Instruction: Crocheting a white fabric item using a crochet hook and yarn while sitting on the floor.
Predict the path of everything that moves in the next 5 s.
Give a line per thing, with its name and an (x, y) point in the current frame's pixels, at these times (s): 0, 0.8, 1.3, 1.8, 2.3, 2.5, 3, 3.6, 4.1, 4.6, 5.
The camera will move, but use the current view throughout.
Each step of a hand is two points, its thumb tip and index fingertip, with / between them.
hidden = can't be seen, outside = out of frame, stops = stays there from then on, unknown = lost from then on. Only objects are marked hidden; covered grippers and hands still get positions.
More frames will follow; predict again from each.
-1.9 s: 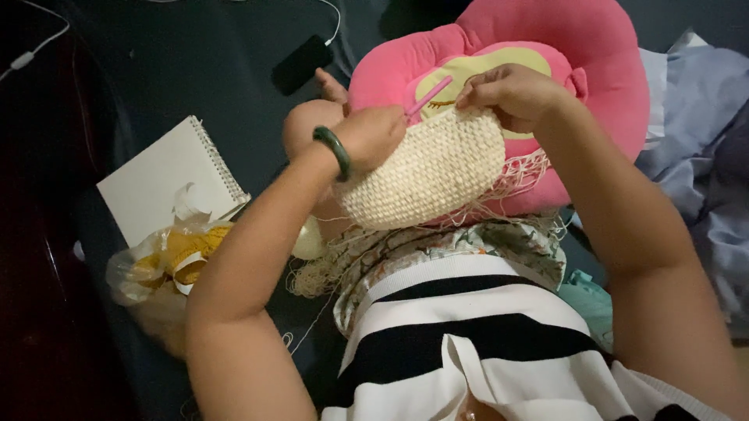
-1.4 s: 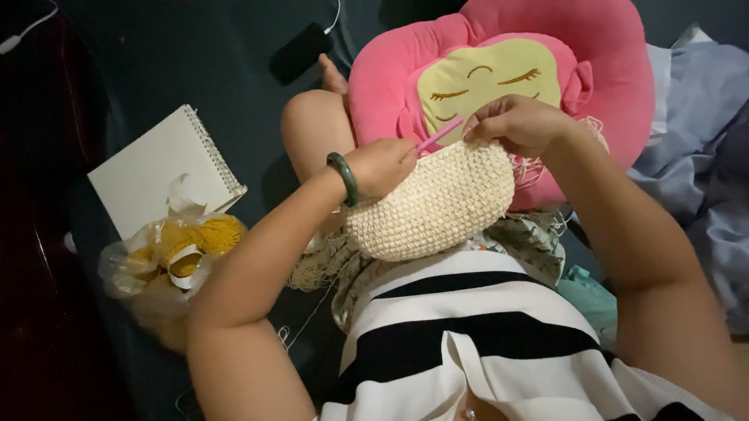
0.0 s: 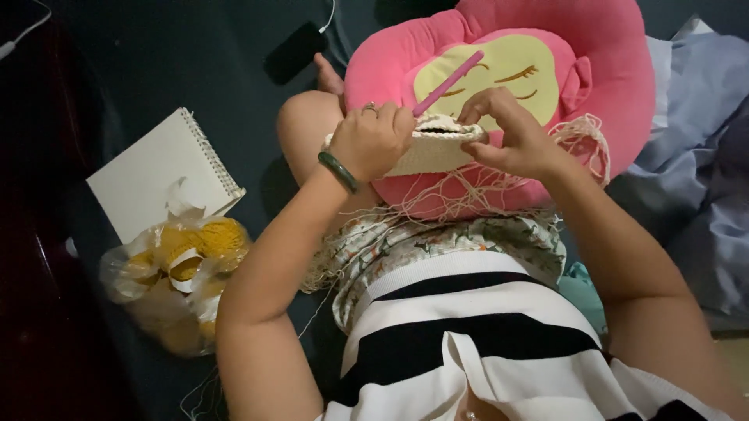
cream crocheted pouch: (431, 150) (427, 147) (424, 143) (426, 140) (403, 107) (388, 107) (396, 115) (441, 178) (426, 147) (446, 156) (439, 158)
pink crochet hook: (445, 85) (442, 82) (444, 73) (440, 69) (380, 22) (350, 44) (369, 38) (404, 88) (441, 140) (454, 169) (450, 170)
loose tangled white yarn: (491, 181) (491, 181) (491, 181) (491, 181) (525, 172) (523, 176) (535, 163) (549, 157) stops
left hand: (408, 118)/(394, 128) (408, 114)/(393, 119) (413, 107)/(397, 111) (411, 103)/(394, 111) (367, 79)/(358, 78) (348, 84)/(342, 88) (364, 93)/(355, 87) (422, 135)/(419, 140) (405, 182)/(396, 143) (425, 191)/(434, 171) (411, 169)/(420, 157)
right hand: (463, 144)/(463, 127) (462, 133)/(468, 124) (462, 126)/(473, 109) (470, 123)/(490, 97) (434, 233)/(428, 174) (434, 247)/(429, 196) (485, 241)/(467, 207) (445, 130)/(444, 122) (450, 136)/(449, 135) (454, 177)/(447, 160) (451, 177)/(445, 164)

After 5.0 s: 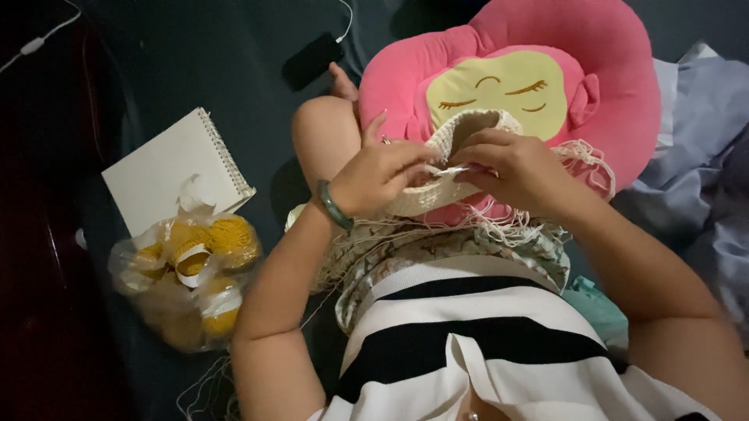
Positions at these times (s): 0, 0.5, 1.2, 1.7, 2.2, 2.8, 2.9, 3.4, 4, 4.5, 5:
cream crocheted pouch: (451, 158) (447, 149) (445, 147) (456, 152) (443, 135) (457, 144) (459, 148) (480, 147) (488, 143) (481, 186) (472, 239)
pink crochet hook: (461, 171) (460, 160) (438, 167) (468, 178) (460, 167) (457, 170) (465, 172) (464, 176) (483, 187) (476, 197) (481, 195)
left hand: (421, 168)/(431, 157) (427, 183)/(423, 147) (424, 182)/(435, 151) (437, 183)/(448, 150) (440, 161)/(446, 150) (436, 179)/(429, 149) (437, 178)/(436, 154) (443, 184)/(456, 166) (449, 180)/(445, 146) (460, 201)/(454, 147) (446, 213)/(435, 202)
right hand: (461, 178)/(456, 164) (467, 171)/(462, 155) (470, 169)/(444, 160) (508, 200)/(463, 172) (477, 186)/(448, 170) (468, 178)/(462, 175) (474, 181)/(466, 177) (477, 183)/(458, 168) (473, 195)/(477, 176) (487, 208)/(482, 193) (502, 195)/(489, 192)

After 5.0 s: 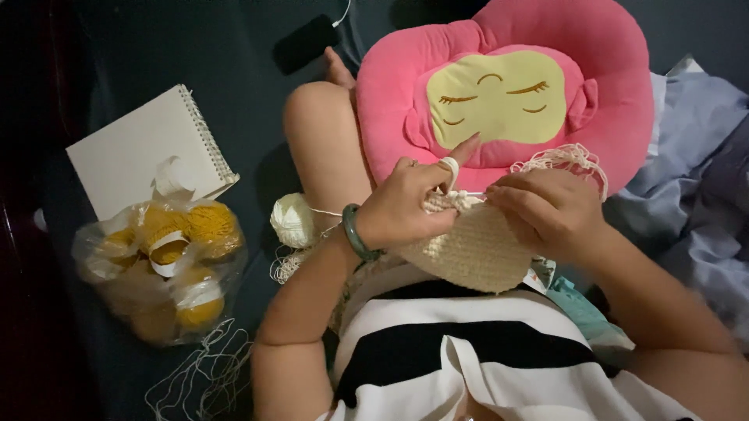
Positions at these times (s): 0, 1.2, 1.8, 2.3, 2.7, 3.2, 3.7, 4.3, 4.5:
cream crocheted pouch: (470, 240) (473, 216) (460, 171) (464, 141) (475, 169) (501, 164) (501, 152) (475, 228) (474, 235)
pink crochet hook: (482, 195) (457, 195) (469, 194) (464, 183) (463, 183) (478, 192) (485, 194) (494, 194) (498, 197)
left hand: (445, 212)/(434, 201) (454, 210)/(449, 205) (447, 201)/(454, 190) (451, 178)/(453, 159) (448, 197)/(443, 184) (464, 195)/(471, 195) (474, 198)/(475, 146) (467, 211)/(459, 199) (455, 210)/(458, 205)
right hand: (503, 196)/(490, 193) (494, 208)/(460, 188) (503, 209)/(470, 194) (470, 186)/(473, 171) (486, 188)/(467, 182) (493, 204)/(474, 181) (493, 200)/(485, 185) (520, 202)/(501, 194) (520, 199)/(509, 191)

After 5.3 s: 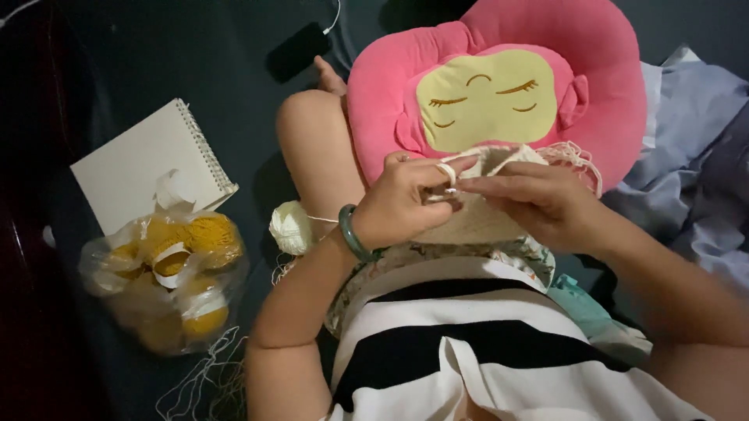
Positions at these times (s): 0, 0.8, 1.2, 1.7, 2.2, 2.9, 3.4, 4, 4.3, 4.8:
cream crocheted pouch: (480, 201) (472, 170) (451, 128) (455, 192) (479, 141) (465, 194) (460, 232) (465, 241) (472, 233) (466, 211)
pink crochet hook: (462, 192) (480, 195) (466, 181) (467, 180) (485, 191) (479, 191) (491, 196) (516, 204) (501, 211) (469, 203)
left hand: (448, 207)/(443, 195) (444, 204)/(455, 199) (453, 170)/(461, 141) (442, 197)/(441, 189) (443, 191)/(480, 157) (454, 202)/(450, 188) (440, 218)/(443, 209) (448, 235)/(475, 224) (457, 231)/(464, 221) (455, 221)/(479, 179)
right hand: (497, 205)/(466, 188) (512, 209)/(469, 194) (472, 180)/(460, 167) (491, 191)/(470, 182) (514, 212)/(485, 186) (493, 195)/(483, 188) (515, 193)/(504, 192) (548, 197)/(539, 195) (524, 214)/(488, 195) (512, 213)/(483, 200)

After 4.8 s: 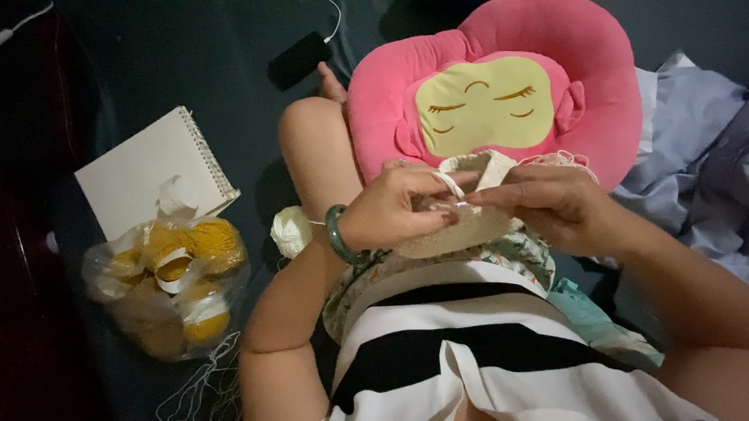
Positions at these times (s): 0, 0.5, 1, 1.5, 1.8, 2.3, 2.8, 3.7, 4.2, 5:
cream crocheted pouch: (462, 213) (459, 171) (461, 184) (478, 172) (478, 142) (460, 213) (459, 236) (463, 212) (452, 140) (468, 163)
pink crochet hook: (466, 205) (484, 197) (489, 194) (492, 204) (490, 190) (484, 198) (491, 213) (467, 211) (488, 195) (488, 194)
left hand: (451, 222)/(475, 181) (442, 203)/(464, 165) (444, 204)/(434, 202) (456, 208)/(467, 203) (477, 191)/(468, 178) (455, 222)/(455, 206) (443, 226)/(440, 227) (451, 227)/(478, 182) (458, 196)/(484, 152) (455, 202)/(457, 194)
right hand: (508, 214)/(479, 201) (490, 212)/(462, 187) (483, 194)/(478, 177) (511, 211)/(492, 196) (494, 203)/(477, 172) (513, 202)/(488, 195) (519, 215)/(505, 206) (508, 221)/(481, 211) (517, 205)/(473, 182) (524, 204)/(503, 199)

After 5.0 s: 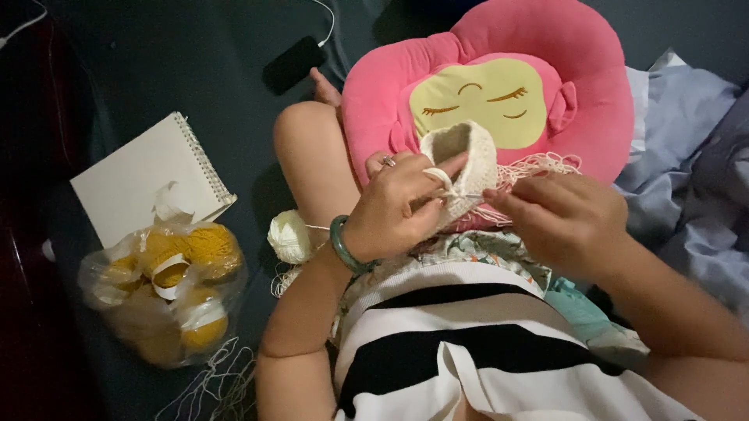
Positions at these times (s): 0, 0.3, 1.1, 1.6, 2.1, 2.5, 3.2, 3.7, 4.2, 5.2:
cream crocheted pouch: (459, 166) (477, 171) (461, 201) (470, 203) (478, 192) (461, 209) (476, 158) (477, 158) (456, 151) (464, 153)
pink crochet hook: (480, 196) (482, 223) (443, 261) (460, 248) (462, 244) (464, 240) hidden hidden (449, 176) (449, 176)
left hand: (447, 205)/(449, 197) (454, 229)/(474, 209) (420, 214)/(408, 180) (463, 181)/(463, 173) (504, 204)/(500, 157) (487, 189)/(490, 174) (491, 146)/(497, 144) (487, 142)/(486, 134) (371, 208)/(389, 177) (387, 167)/(390, 146)
right hand: (516, 205)/(495, 201) (490, 235)/(470, 217) (457, 273)/(439, 260) (456, 260)/(449, 246) (453, 250)/(438, 236) (452, 242)/(458, 229) (449, 184)/(456, 183) (499, 162)/(527, 115) (504, 141)/(504, 123) (528, 138)/(530, 123)

